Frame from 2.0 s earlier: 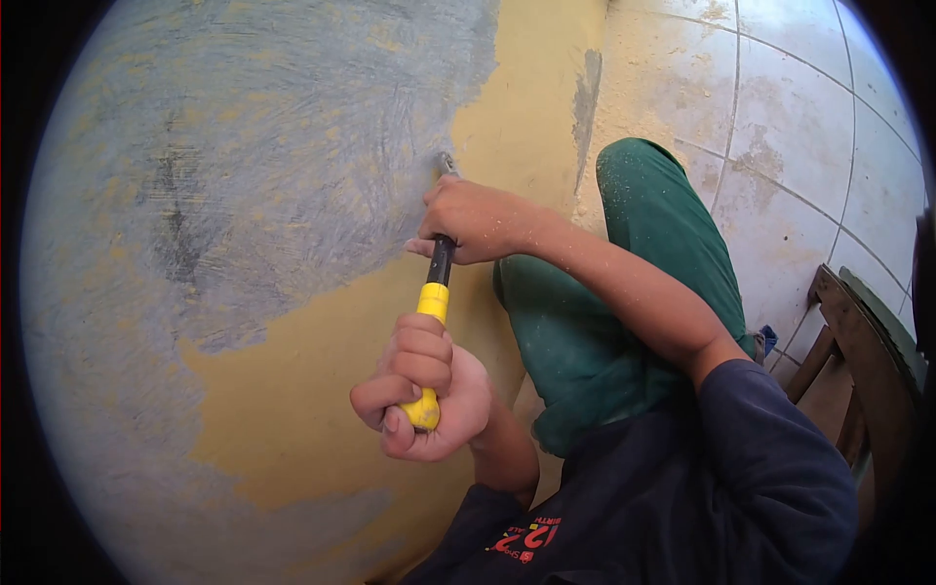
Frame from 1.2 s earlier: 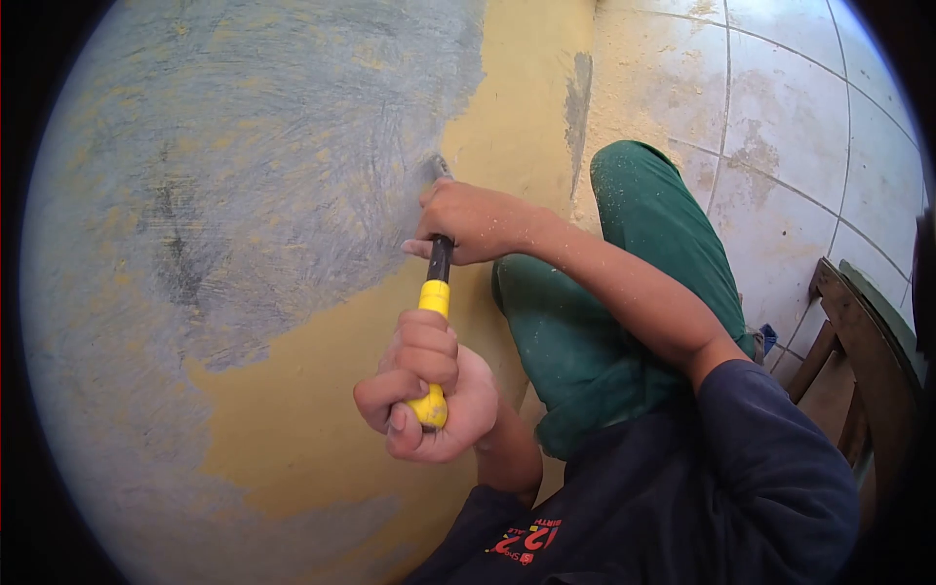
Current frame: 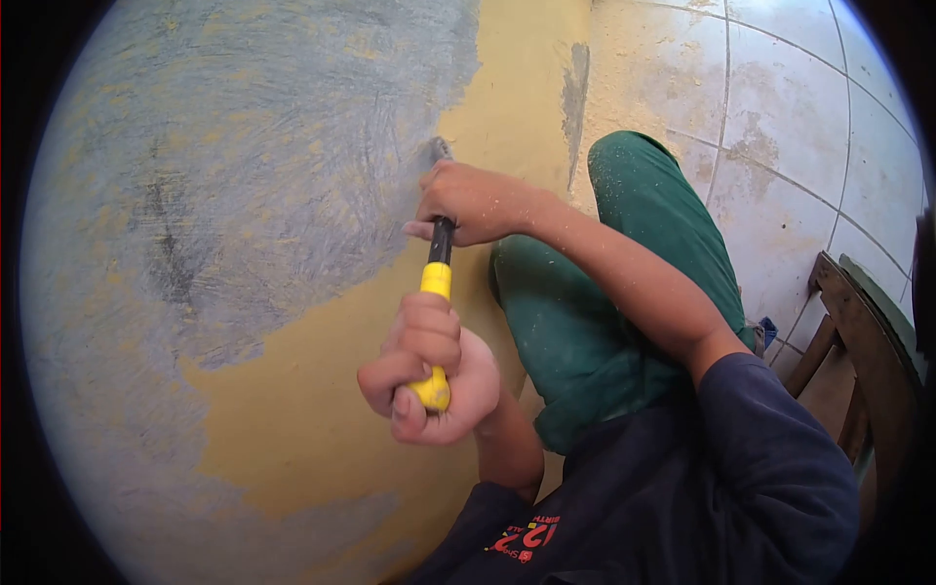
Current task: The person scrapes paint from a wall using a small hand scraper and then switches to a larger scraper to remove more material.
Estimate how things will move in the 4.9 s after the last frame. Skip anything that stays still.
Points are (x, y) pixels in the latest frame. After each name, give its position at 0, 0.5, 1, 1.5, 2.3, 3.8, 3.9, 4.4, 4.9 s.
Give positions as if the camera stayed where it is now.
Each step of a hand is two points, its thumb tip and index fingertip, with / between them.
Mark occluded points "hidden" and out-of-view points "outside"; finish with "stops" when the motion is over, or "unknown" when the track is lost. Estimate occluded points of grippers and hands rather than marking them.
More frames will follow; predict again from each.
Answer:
paint scraper with yellow and black handle: (440, 249) (436, 255) (426, 254) (430, 228) (428, 228) (436, 228) (439, 211) stops
left hand: (403, 408)/(414, 386) (402, 397)/(416, 369) (377, 407)/(397, 384) (369, 361)/(390, 345) (359, 358)/(380, 342) (384, 362)/(406, 339) (365, 325)/(391, 313) (370, 354)/(392, 333) (373, 345)/(396, 328)
right hand: (412, 241)/(452, 234) (407, 245)/(446, 233) (401, 239)/(442, 229) (404, 222)/(443, 212) (405, 222)/(447, 213) (407, 227)/(444, 217) (406, 218)/(446, 212) (407, 209)/(449, 201) (411, 211)/(451, 206)

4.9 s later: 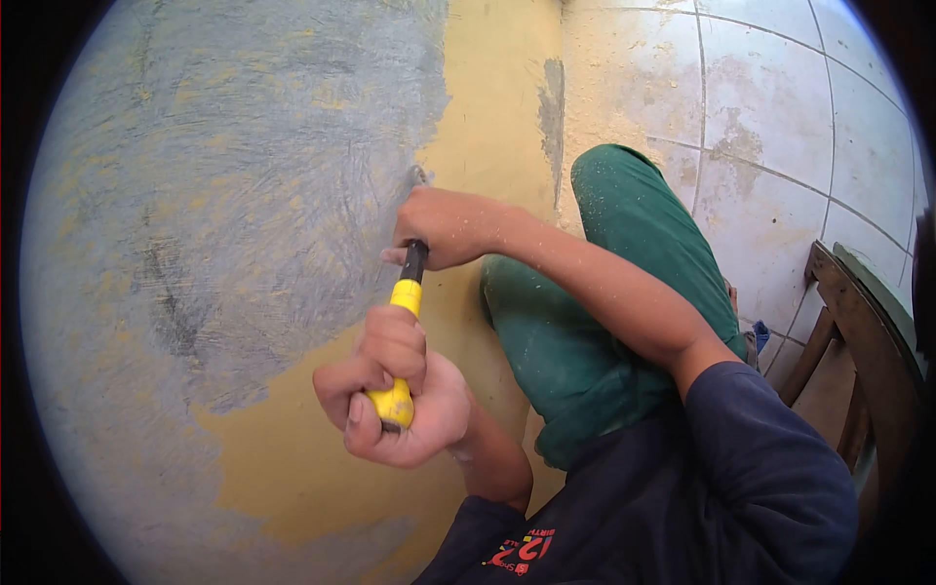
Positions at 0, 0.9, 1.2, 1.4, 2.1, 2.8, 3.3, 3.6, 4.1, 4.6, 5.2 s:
paint scraper with yellow and black handle: (412, 268) (408, 270) (402, 280) (403, 251) (406, 252) (410, 237) (462, 376) (494, 381) (463, 453) (463, 437) (440, 455)
left hand: (355, 398)/(376, 380) (342, 404)/(366, 384) (343, 419)/(367, 395) (330, 384)/(352, 367) (334, 390)/(359, 371) (343, 363)/(368, 341) (510, 538)/(486, 517) (490, 501)/(486, 494) (533, 559)/(518, 555) (553, 512)/(499, 498) (495, 482)/(490, 471)
right hand: (392, 256)/(431, 246) (389, 260)/(427, 249) (382, 272)/(419, 258) (383, 250)/(421, 236) (383, 253)/(421, 239) (387, 237)/(427, 227) (452, 344)/(489, 317) (500, 352)/(534, 336) (468, 427)/(483, 407) (447, 401)/(454, 398) (525, 234)/(561, 207)

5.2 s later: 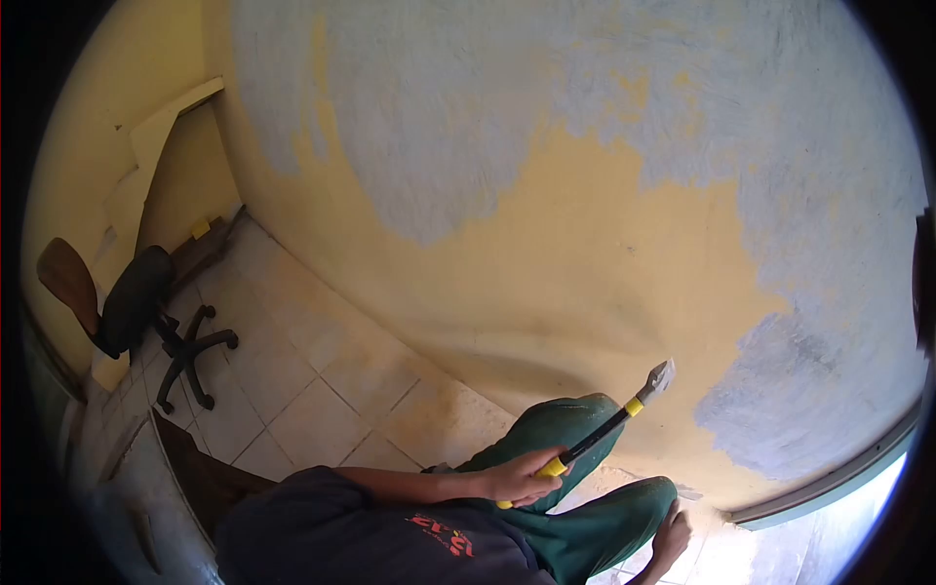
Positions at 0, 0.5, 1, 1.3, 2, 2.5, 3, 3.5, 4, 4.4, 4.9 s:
paint scraper with yellow and black handle: (592, 437) (600, 436) (609, 436) (611, 446) (582, 419) (615, 377) (567, 364) (749, 427) (711, 451) (673, 452) (676, 446)
left hand: (561, 482)/(565, 474) (560, 483)/(566, 475) (557, 461)/(565, 455) (554, 481)/(561, 475) (534, 460)/(540, 452) (575, 425)/(580, 426) (538, 406)/(538, 407) (699, 463)/(704, 464) (720, 430)/(721, 450) (680, 430)/(684, 449) (685, 426)/(689, 441)
right hand: (671, 504)/(670, 520) (673, 503)/(662, 513) (647, 503)/(632, 517) (652, 507)/(637, 527) (642, 508)/(630, 519) (623, 467)/(615, 473) (624, 499)/(624, 509) (668, 486)/(659, 469) (679, 487)/(658, 485) (658, 498)/(641, 488) (652, 493)/(631, 492)

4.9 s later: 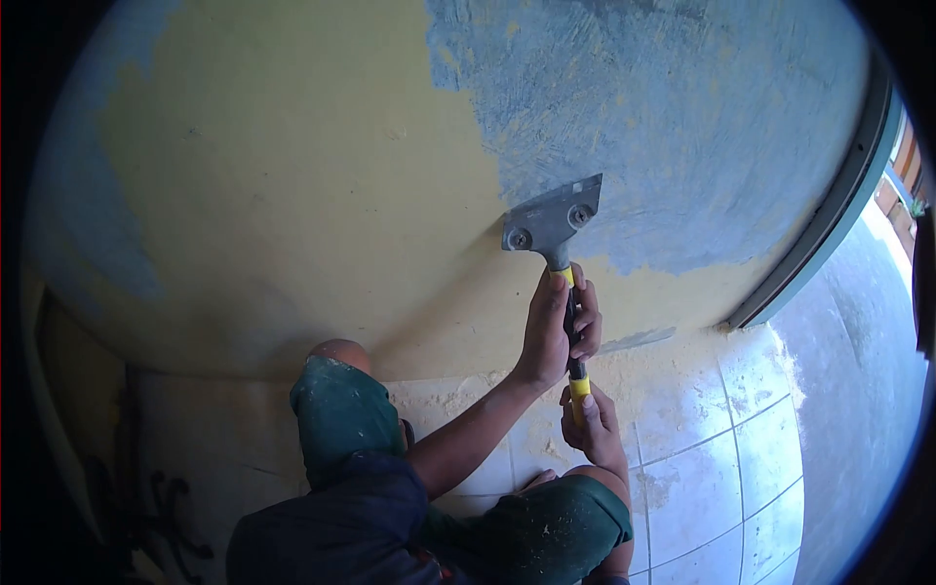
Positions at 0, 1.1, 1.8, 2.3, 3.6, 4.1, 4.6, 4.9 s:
paint scraper with yellow and black handle: (570, 310) (576, 281) (575, 300) (573, 295) (586, 269) (587, 273) (575, 283) (573, 263)
left hand: (551, 275)/(582, 291) (557, 232)/(584, 259) unknown
right hand: (589, 393)/(563, 403) (596, 382)/(573, 410) (592, 394)/(575, 421) (591, 391)/(572, 414) (603, 382)/(579, 407) (606, 385)/(578, 403) (592, 384)/(573, 405) (599, 377)/(578, 396)

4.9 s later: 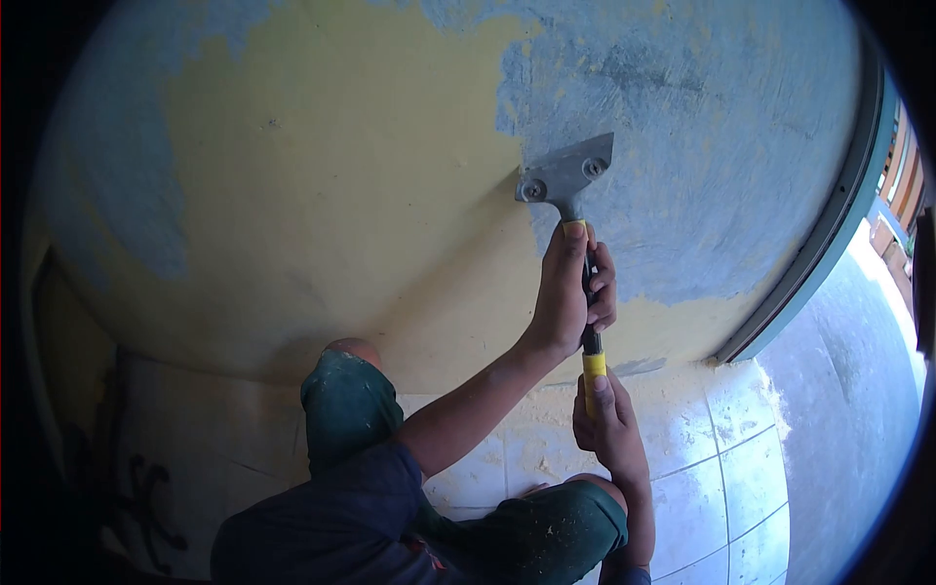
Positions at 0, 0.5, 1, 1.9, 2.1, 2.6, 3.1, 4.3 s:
paint scraper with yellow and black handle: (585, 273) (587, 233) (533, 275) (591, 286) (611, 291) (621, 291) (618, 270) (651, 199)
left hand: (573, 217)/(594, 244) (572, 166)/(595, 204) (526, 179)/(565, 211) (587, 329)/(565, 291) (633, 349)/(629, 303) (631, 316)/(619, 295) (628, 297)/(616, 272) (683, 205)/(638, 178)
right hand: (601, 370)/(582, 389) (605, 352)/(585, 368) (556, 408)/(529, 411) (617, 395)/(592, 363) (647, 400)/(627, 356) (658, 413)/(642, 355) (648, 396)/(637, 336) (705, 336)/(679, 267)

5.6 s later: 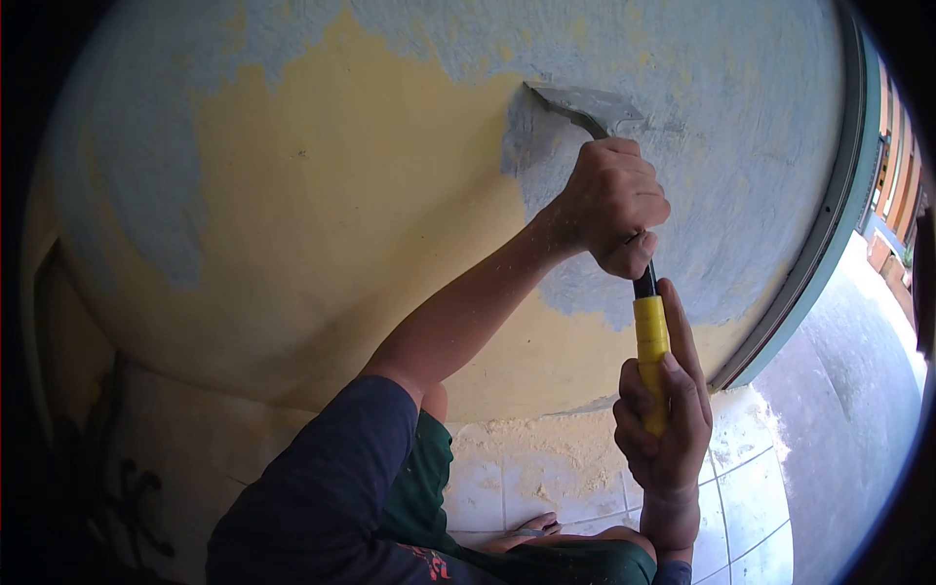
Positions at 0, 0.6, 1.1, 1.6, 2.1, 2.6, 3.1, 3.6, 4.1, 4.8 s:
paint scraper with yellow and black handle: (632, 234) (635, 242) (631, 249) (579, 277) (557, 266) (548, 255) (545, 249) (548, 246) (547, 232) (547, 223)
left hand: (645, 245)/(623, 223) (649, 253)/(627, 231) (645, 260)/(620, 238) (609, 293)/(576, 268) (579, 269)/(545, 249) (572, 251)/(534, 237) (567, 244)/(528, 231) (568, 243)/(527, 229) (568, 227)/(527, 214) (564, 214)/(522, 204)
right hand: (674, 356)/(656, 297) (671, 366)/(656, 304) (666, 375)/(653, 313) (621, 417)/(631, 337) (602, 413)/(608, 350) (603, 400)/(594, 342) (601, 399)/(586, 338) (609, 406)/(589, 340) (613, 394)/(593, 326) (617, 382)/(593, 313)

